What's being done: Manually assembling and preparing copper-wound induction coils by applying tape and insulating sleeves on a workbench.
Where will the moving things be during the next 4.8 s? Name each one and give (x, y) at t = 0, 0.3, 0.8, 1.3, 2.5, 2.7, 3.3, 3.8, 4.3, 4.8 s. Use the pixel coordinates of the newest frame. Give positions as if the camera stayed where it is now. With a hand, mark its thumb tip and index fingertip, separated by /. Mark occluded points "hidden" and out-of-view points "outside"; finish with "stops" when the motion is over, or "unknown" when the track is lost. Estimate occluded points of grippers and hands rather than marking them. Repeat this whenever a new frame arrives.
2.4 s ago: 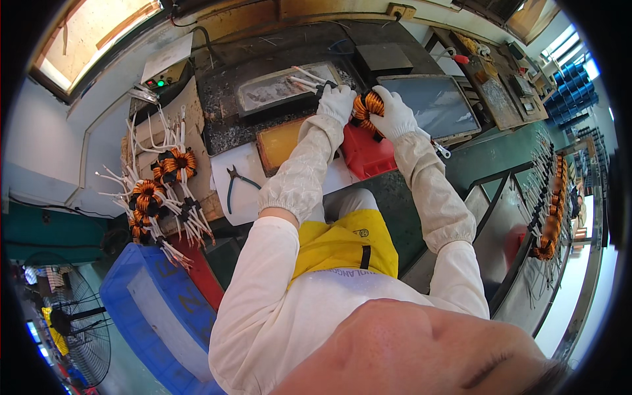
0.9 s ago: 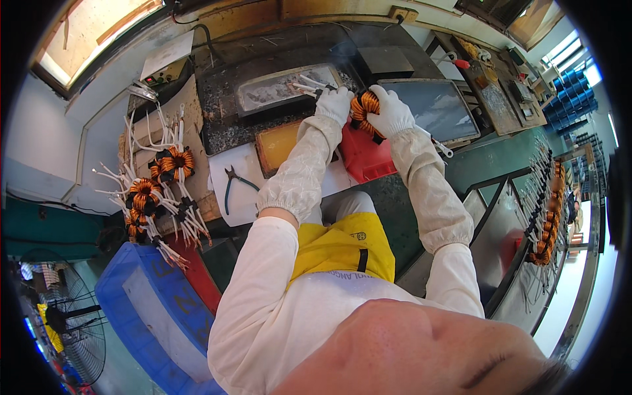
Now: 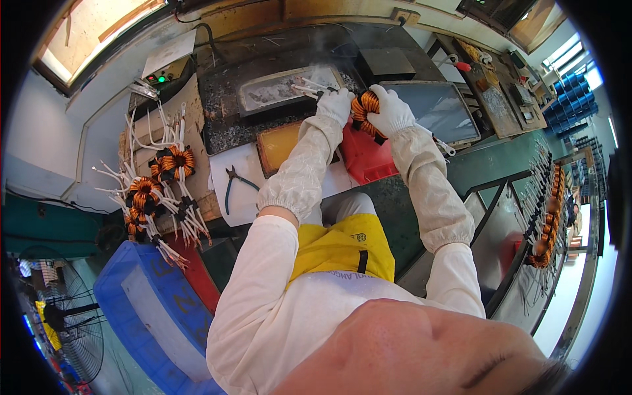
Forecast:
copper-wound toroidal coil with white sleeved leads: (366, 109) (366, 108) (366, 108) (365, 107) (365, 108) (365, 108) (369, 113) (370, 113) (370, 112) (385, 116)
left hand: (349, 104)/(349, 98) (348, 103)/(349, 98) (346, 102)/(347, 99) (344, 102)/(345, 100) (345, 102)/(345, 100) (345, 101)/(346, 99) (349, 101)/(350, 99) (345, 103)/(350, 94) (258, 200)/(256, 187) (261, 203)/(260, 193)
right hand: (372, 114)/(373, 89) (372, 114)/(373, 89) (371, 114)/(372, 88) (371, 113)/(372, 88) (371, 113)/(372, 88) (371, 114)/(372, 88) (373, 119)/(380, 94) (369, 120)/(380, 94) (368, 117)/(380, 93) (383, 121)/(401, 104)

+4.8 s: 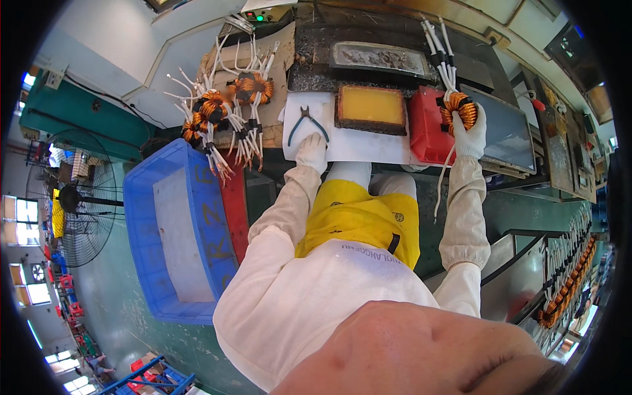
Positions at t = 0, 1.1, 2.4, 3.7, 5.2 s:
left hand: (321, 151)/(323, 142) (290, 121)/(286, 117) (294, 122)/(287, 117) (293, 122)/(288, 117) (442, 74)/(456, 70)
right hand: (455, 112)/(475, 104) (451, 122)/(477, 117) (451, 123)/(478, 121) (451, 123)/(478, 122) (445, 123)/(473, 119)

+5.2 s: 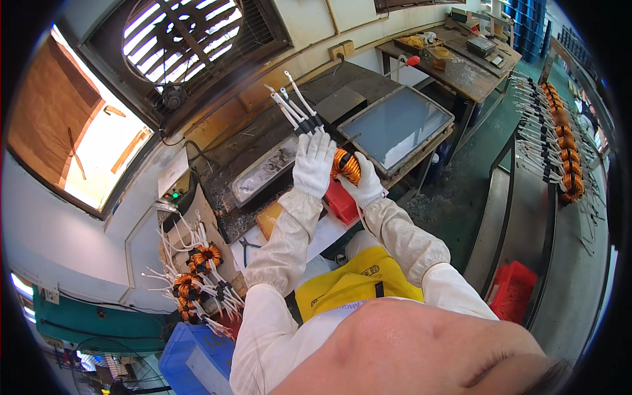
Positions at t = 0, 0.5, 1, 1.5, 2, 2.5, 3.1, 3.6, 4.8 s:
left hand: (302, 149)/(308, 135) (321, 134)/(313, 114) (321, 131)/(313, 107) (323, 135)/(316, 110) (341, 149)/(339, 133) (364, 167)/(361, 151) (363, 166)/(361, 152) (363, 166)/(361, 152) (322, 170)/(313, 165)

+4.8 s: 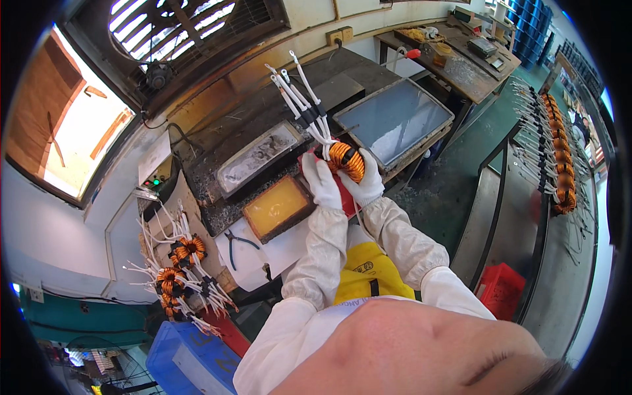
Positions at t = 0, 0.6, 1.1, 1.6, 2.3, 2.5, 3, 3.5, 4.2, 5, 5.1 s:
copper-wound toroidal coil with white sleeved leads: (345, 160) (342, 158) (406, 151) (591, 288) (582, 256) (584, 247) (576, 208) (560, 227) (560, 227) hidden hidden
left hand: (318, 162)/(307, 155) (314, 158)/(325, 150) (381, 200)/(396, 193) (384, 232)/(392, 229) (406, 237)/(410, 237) (411, 244)/(415, 245) (384, 248)/(387, 248) (387, 249)/(393, 247) (294, 268)/(299, 261) (246, 304)/(248, 295) (236, 296)/(238, 288)
right hand: (341, 175)/(362, 151) (342, 172)/(359, 148) (420, 171)/(425, 145) (549, 222)/(559, 203) (557, 265)/(571, 248) (549, 257)/(571, 244) (552, 228)/(573, 213) (543, 218)/(553, 216) (409, 221)/(410, 214) (366, 228)/(360, 230) (363, 229)/(358, 230)

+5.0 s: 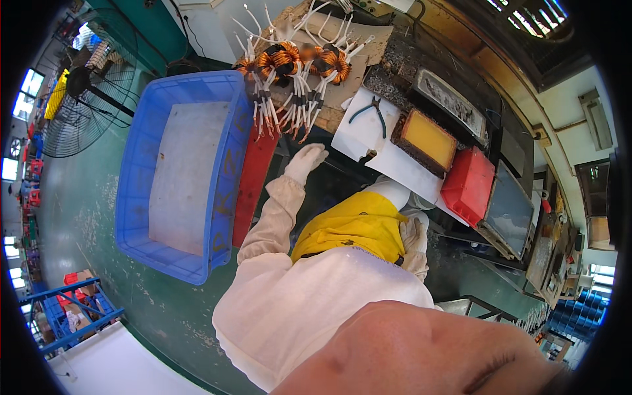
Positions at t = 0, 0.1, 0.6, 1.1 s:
left hand: (316, 148)/(322, 146) (320, 135)/(324, 132) (302, 127)/(295, 113) (301, 165)/(295, 158)

